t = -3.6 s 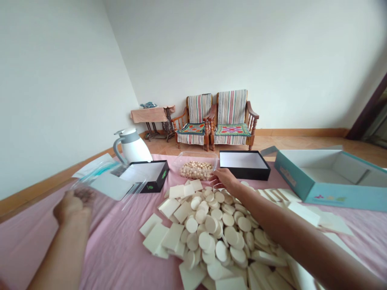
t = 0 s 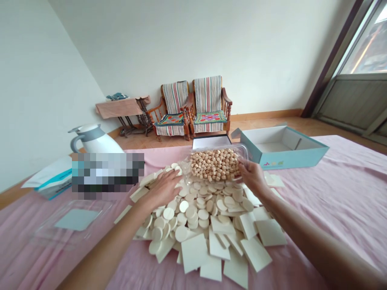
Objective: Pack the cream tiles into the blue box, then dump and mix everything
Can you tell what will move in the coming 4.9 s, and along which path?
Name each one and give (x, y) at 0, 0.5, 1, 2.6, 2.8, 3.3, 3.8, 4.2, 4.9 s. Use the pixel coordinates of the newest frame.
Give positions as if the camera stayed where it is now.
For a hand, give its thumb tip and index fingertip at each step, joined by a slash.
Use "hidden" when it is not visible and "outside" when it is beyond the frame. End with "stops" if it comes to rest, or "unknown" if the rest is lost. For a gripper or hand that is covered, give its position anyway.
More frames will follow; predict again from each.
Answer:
clear plastic container: (216, 163) (207, 167) (224, 158) (229, 151) (219, 155) (215, 153) (166, 149) (167, 137) (180, 144)
bunch of wooden beads: (215, 164) (202, 179) (207, 176) (192, 194) stops
left hand: (179, 187)/(183, 177) (178, 182)/(180, 172) (179, 192)/(183, 187) (165, 180)/(167, 176) (165, 180)/(167, 176) (170, 183)/(168, 168) (151, 167)/(149, 159) (150, 143)/(149, 147) (156, 149)/(158, 154)
right hand: (237, 166)/(233, 165) (230, 165)/(227, 169) (241, 159)/(238, 160) (253, 160)/(251, 155) (244, 163)/(242, 156) (235, 162)/(235, 155) (241, 162)/(237, 155) (234, 169)/(231, 165) (224, 176)/(222, 160)

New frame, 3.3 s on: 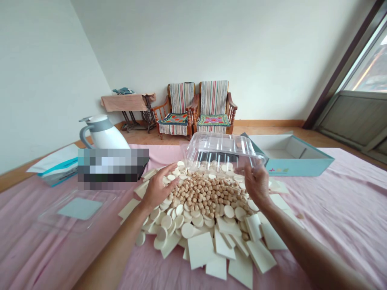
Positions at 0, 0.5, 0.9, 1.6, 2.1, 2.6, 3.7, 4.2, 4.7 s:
clear plastic container: (223, 154) (174, 145) (174, 135) (188, 143) (220, 154) (231, 149) (223, 154) (152, 135) (144, 147)
black box with green print: (112, 168) (112, 168) (112, 168) (112, 168) (111, 166) (133, 155) (177, 149) stops
left hand: (178, 179)/(176, 164) (160, 161)/(158, 154) (158, 139)/(157, 143) (165, 144)/(166, 150) (157, 160)/(150, 155) (154, 155)/(151, 158) (201, 143)/(198, 143) (131, 141)/(137, 141) (126, 149)/(122, 150)
right hand: (244, 163)/(243, 157) (251, 165)/(246, 157) (242, 171)/(238, 166) (232, 177)/(231, 160) (232, 180)/(229, 178) (241, 169)/(239, 169) (234, 176)/(229, 174) (233, 178)/(231, 163) (230, 180)/(226, 170)

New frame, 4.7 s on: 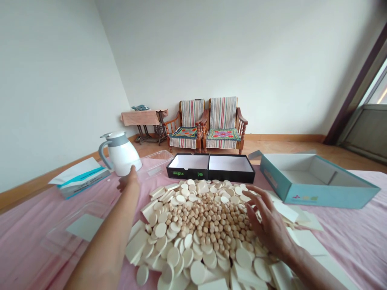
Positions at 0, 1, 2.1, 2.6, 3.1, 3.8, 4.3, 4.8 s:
light blue cardboard box: (314, 180) (314, 180) (300, 175) (304, 174) (310, 176) (292, 174) (294, 177) (294, 177)
bunch of wooden beads: (210, 222) (210, 222) (210, 222) (210, 222) (210, 222) (210, 222) (210, 222) (213, 213)
pile of cream square and round tiles: (215, 247) (215, 247) (215, 247) (215, 247) (218, 243) (222, 246) (226, 247) (216, 243)
left hand: (139, 164)/(135, 165) (191, 172)/(192, 171) (186, 213)/(193, 204) (239, 215)/(243, 206) (276, 197)/(266, 190) (265, 217)/(268, 202) outside/(247, 270) outside/(240, 246)
right hand: (249, 207)/(243, 195) (249, 207)/(242, 198) (268, 174)/(269, 178) (276, 172)/(276, 175) (284, 185)/(283, 186) (267, 184)/(264, 180) outside/(307, 245) (242, 284)/(227, 224)

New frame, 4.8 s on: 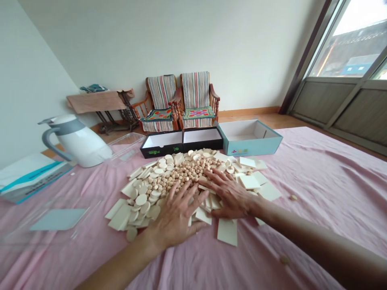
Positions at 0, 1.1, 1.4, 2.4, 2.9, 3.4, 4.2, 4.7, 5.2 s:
bunch of wooden beads: (183, 172) (185, 167) (184, 165) (171, 171) (175, 170) (191, 164) (212, 162) (212, 171) (212, 171)
pile of cream square and round tiles: (189, 193) (192, 196) (191, 191) (184, 194) (186, 194) (191, 189) (198, 189) (201, 193) (191, 187)
left hand: (205, 224)/(209, 192) (231, 242)/(234, 204) (213, 210)/(210, 183) (142, 202)/(143, 187) (161, 189)/(158, 168) (186, 174)/(186, 155) (209, 173)/(211, 168) (194, 168)/(195, 153) (270, 215)/(274, 208)
right hand: (212, 215)/(200, 181) (258, 218)/(253, 178) (230, 210)/(220, 173) (145, 171)/(153, 162) (152, 170)/(159, 165) (185, 156)/(183, 158) (220, 184)/(221, 158) (222, 160)/(220, 156) (247, 162)/(251, 158)

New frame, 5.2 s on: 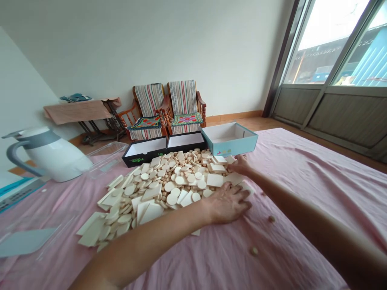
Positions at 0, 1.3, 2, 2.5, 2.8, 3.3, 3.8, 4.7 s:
pile of cream square and round tiles: (166, 193) (167, 194) (167, 194) (167, 194) (163, 191) (159, 195) (161, 191) (158, 195)
single wooden bead: (272, 218) (272, 218) (237, 181) hidden hidden hidden hidden hidden
left hand: (244, 213)/(248, 206) outside/(255, 254) (251, 254)/(249, 250) (173, 190)/(175, 177) (154, 247)/(166, 216) (158, 193)/(161, 175) (102, 188)/(107, 186) (98, 196)/(97, 202)
right hand: (228, 164)/(232, 160) (267, 196)/(264, 198) (240, 188)/(236, 191) (191, 170)/(187, 165) (184, 239)/(165, 214) (172, 174)/(166, 169) (112, 277)/(104, 261) (149, 182)/(149, 180)

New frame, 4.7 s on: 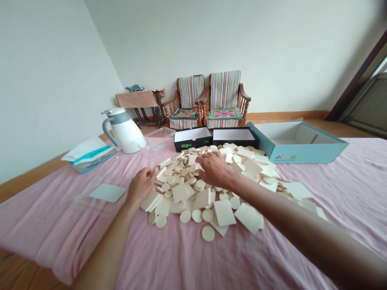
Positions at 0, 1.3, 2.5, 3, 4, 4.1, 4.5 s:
pile of cream square and round tiles: (215, 185) (222, 184) (225, 186) (223, 186) (222, 185) (222, 185) (218, 185)
small stack of cream square tiles: (305, 209) (305, 209) (301, 201) (295, 189) (257, 154) (241, 160) hidden
right hand: (202, 170)/(200, 167) (260, 169)/(270, 159) (308, 221)/(286, 177) (297, 200)/(288, 176) (253, 163)/(257, 157) (239, 155)/(242, 148) (240, 146)/(248, 146)

